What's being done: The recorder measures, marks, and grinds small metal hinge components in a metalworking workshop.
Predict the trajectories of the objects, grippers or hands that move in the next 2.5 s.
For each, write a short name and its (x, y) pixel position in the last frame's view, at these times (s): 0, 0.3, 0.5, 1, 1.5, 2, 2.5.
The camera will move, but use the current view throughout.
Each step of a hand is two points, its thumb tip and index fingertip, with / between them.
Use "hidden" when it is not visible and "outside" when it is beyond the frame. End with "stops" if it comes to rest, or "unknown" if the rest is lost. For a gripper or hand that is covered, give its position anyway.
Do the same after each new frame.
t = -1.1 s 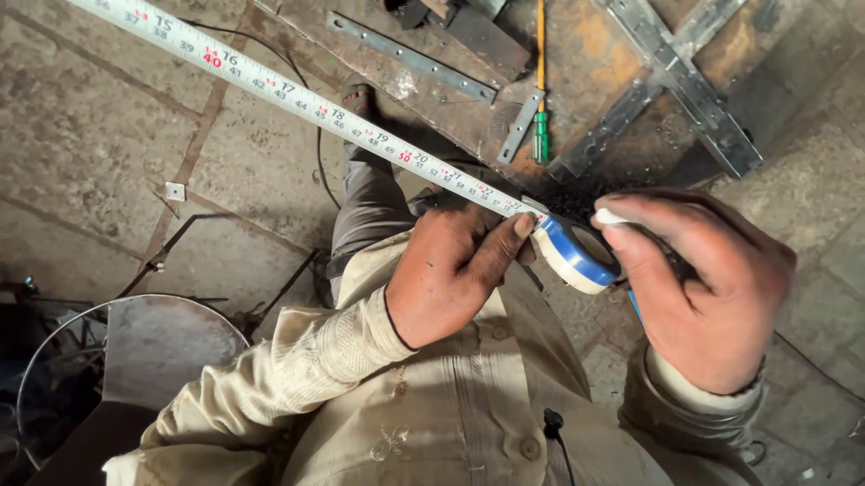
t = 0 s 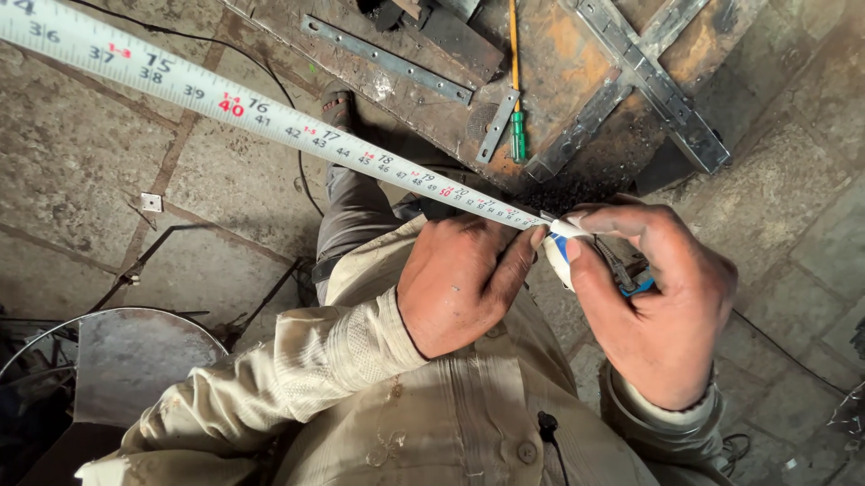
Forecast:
blue and white tape measure: (560, 255) (554, 254) (553, 253) (563, 255) (557, 255) (556, 252) (578, 258)
white chalk piece: (566, 229) (560, 228) (559, 230) (585, 225) (565, 234) (565, 233) (676, 225)
right hand: (572, 239)/(589, 221) (566, 237)/(585, 216) (565, 237)/(584, 216) (585, 233)/(613, 221) (571, 239)/(593, 225) (568, 238)/(591, 231) (685, 245)/(691, 239)

